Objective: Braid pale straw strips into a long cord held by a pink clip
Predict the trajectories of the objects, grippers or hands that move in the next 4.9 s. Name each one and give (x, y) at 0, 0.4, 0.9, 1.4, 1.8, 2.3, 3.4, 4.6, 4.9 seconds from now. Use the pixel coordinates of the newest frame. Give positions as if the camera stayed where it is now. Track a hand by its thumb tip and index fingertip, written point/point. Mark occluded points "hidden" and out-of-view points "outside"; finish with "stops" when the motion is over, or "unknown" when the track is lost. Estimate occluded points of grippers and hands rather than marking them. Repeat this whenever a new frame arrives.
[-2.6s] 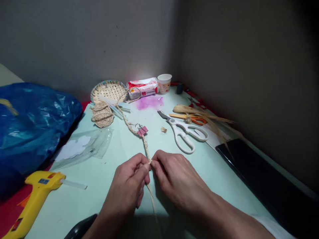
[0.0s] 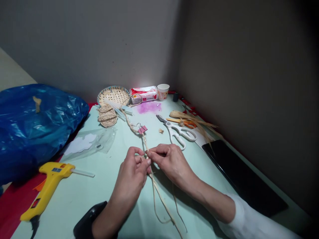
left hand: (151, 157)/(146, 157) (149, 158)/(149, 161) (150, 157)/(148, 158) (145, 154)/(144, 149) (145, 152)/(143, 145) (151, 150)/(142, 143) (146, 158)/(142, 167) (144, 154)/(145, 154) (152, 157)/(149, 158)

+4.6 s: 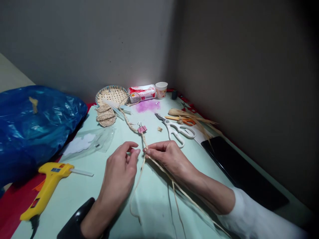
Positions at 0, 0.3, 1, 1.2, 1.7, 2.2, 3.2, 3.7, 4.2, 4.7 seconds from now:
left hand: (142, 152)/(143, 152) (150, 155)/(147, 156) (151, 152)/(148, 160) (149, 152)/(144, 160) (148, 155)/(144, 164) (148, 152)/(143, 163) (147, 159)/(145, 164) (144, 163)/(142, 175) (149, 175)/(153, 176) (147, 160)/(146, 162)
right hand: (144, 151)/(140, 155) (146, 153)/(142, 155) (148, 152)/(151, 150) (152, 151)/(151, 153) (153, 165)/(153, 170) (155, 169)/(149, 174) (149, 158)/(146, 161) (146, 158)/(142, 164) (144, 159)/(146, 170) (145, 156)/(146, 169)

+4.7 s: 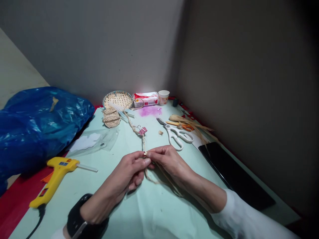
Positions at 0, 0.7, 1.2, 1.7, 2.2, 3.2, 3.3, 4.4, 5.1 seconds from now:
left hand: (149, 157)/(148, 160) (151, 155)/(146, 162) (150, 157)/(146, 166) (148, 158)/(144, 166) (150, 160)/(148, 169) (153, 178)/(156, 179) (160, 194)/(163, 201) (151, 157)/(147, 168) (148, 162)/(143, 168)
right hand: (148, 154)/(149, 166) (154, 158)/(148, 162) (154, 162)/(155, 168) (148, 173)/(147, 176) (149, 160)/(149, 170) (149, 158)/(147, 166) (150, 157)/(149, 165) (157, 164)/(155, 168) (152, 174)/(148, 177)

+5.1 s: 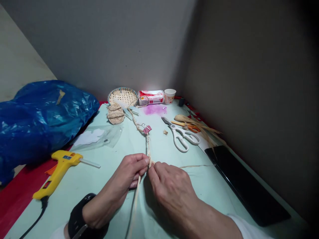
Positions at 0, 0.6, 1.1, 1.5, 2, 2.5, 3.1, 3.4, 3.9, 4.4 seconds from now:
left hand: (152, 162)/(146, 168) (154, 164)/(151, 171) (149, 164)/(148, 175) (161, 189)/(161, 196) (158, 162)/(155, 170) (154, 164)/(149, 175) (154, 166)/(151, 172) (153, 167)/(150, 174) (149, 168)/(149, 179) (153, 175)/(153, 187)
right hand: (156, 175)/(151, 177) (151, 161)/(151, 168) (152, 160)/(158, 174) (155, 160)/(151, 167) (154, 163)/(150, 173) (164, 172)/(159, 174) (153, 185)/(149, 185) (154, 165)/(154, 168) (154, 165)/(158, 177) (153, 167)/(159, 180)

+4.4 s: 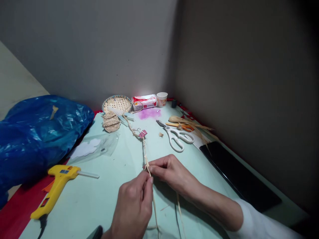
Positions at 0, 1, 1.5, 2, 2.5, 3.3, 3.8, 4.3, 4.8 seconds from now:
left hand: (151, 178)/(153, 190) (152, 166)/(148, 167) (150, 169)/(147, 179) (150, 167)/(143, 180) (152, 171)/(150, 181) (149, 185)/(150, 198) (146, 170)/(147, 178) (154, 172)/(150, 180) (152, 173)/(148, 183)
right hand: (150, 170)/(157, 182) (151, 171)/(151, 184) (154, 173)/(152, 174) (155, 183)/(153, 193) (152, 169)/(152, 170) (148, 171)/(148, 185) (148, 171)/(151, 183) (155, 175)/(155, 179) (156, 174)/(157, 179)

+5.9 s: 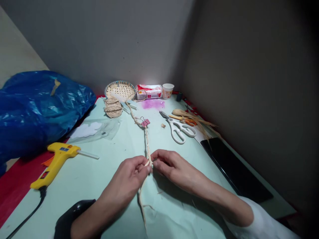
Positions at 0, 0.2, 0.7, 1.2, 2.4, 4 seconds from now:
left hand: (155, 165)/(149, 174) (151, 165)/(144, 178) (151, 171)/(151, 186) (151, 162)/(150, 172) (154, 163)/(146, 172) unknown
right hand: (153, 163)/(150, 168) (151, 161)/(151, 165) (153, 158)/(155, 165) (153, 157)/(157, 162) (148, 192)/(149, 196) (154, 152)/(154, 158)

